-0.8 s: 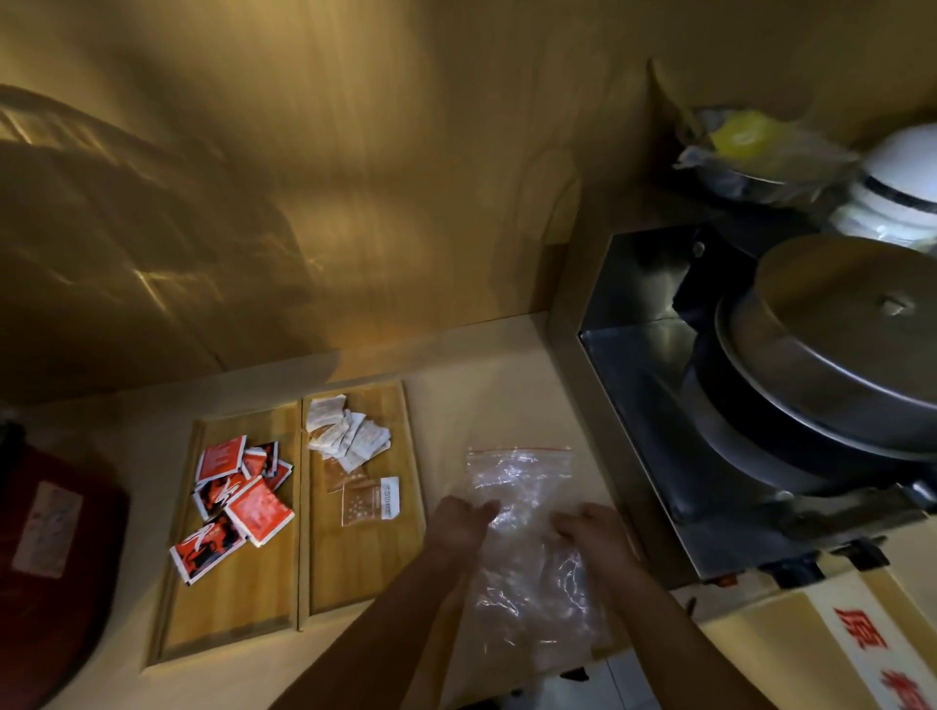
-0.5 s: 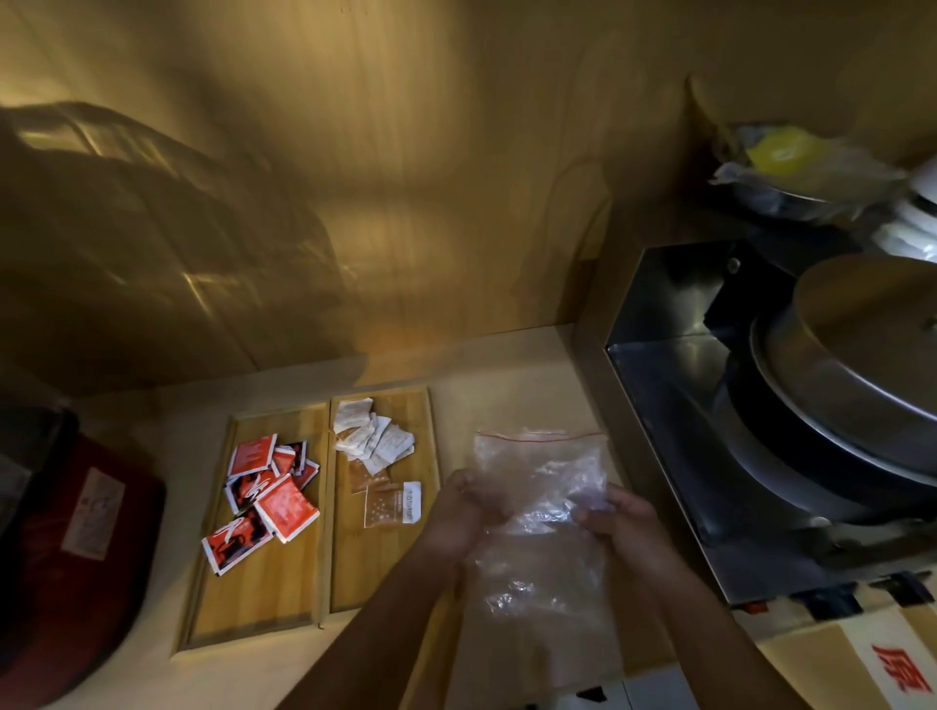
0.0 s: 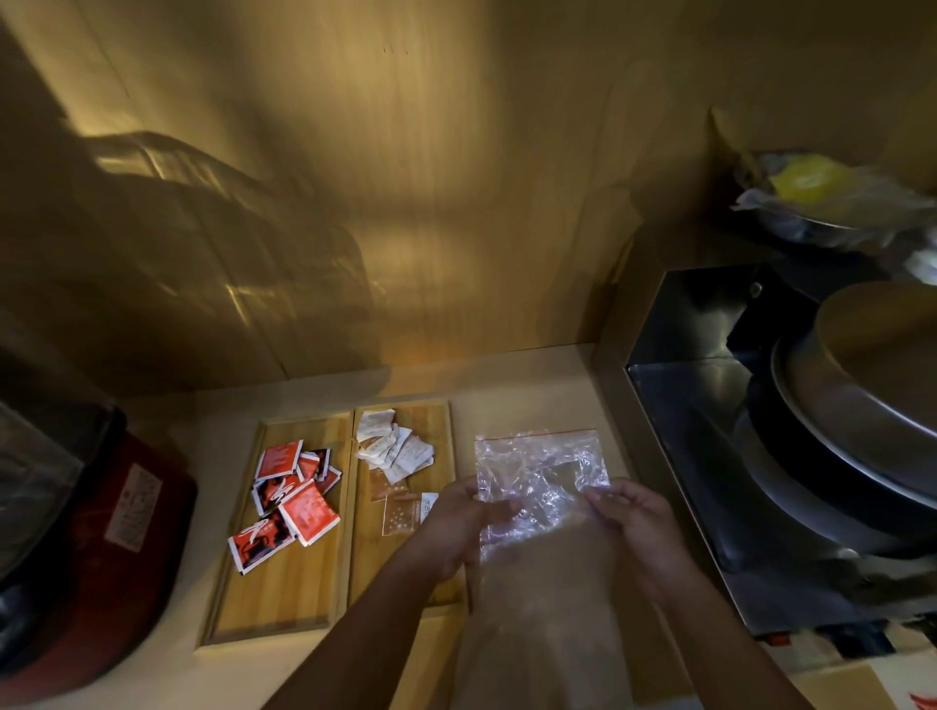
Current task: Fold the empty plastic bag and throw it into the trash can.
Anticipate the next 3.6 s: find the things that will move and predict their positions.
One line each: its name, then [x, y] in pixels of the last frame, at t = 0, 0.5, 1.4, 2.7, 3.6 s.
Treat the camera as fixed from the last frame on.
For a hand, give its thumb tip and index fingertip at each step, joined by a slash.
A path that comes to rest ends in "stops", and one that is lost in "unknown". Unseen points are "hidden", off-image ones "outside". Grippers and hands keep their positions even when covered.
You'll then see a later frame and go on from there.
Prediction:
clear plastic zip bag: [543, 553] [546, 548] [543, 568] outside outside
left hand: [525, 504]/[523, 494] [515, 505]/[510, 503] [459, 495]/[483, 504] outside outside
right hand: [584, 494]/[586, 498] [573, 500]/[567, 506] [595, 515]/[583, 517] [248, 702]/[242, 686] outside

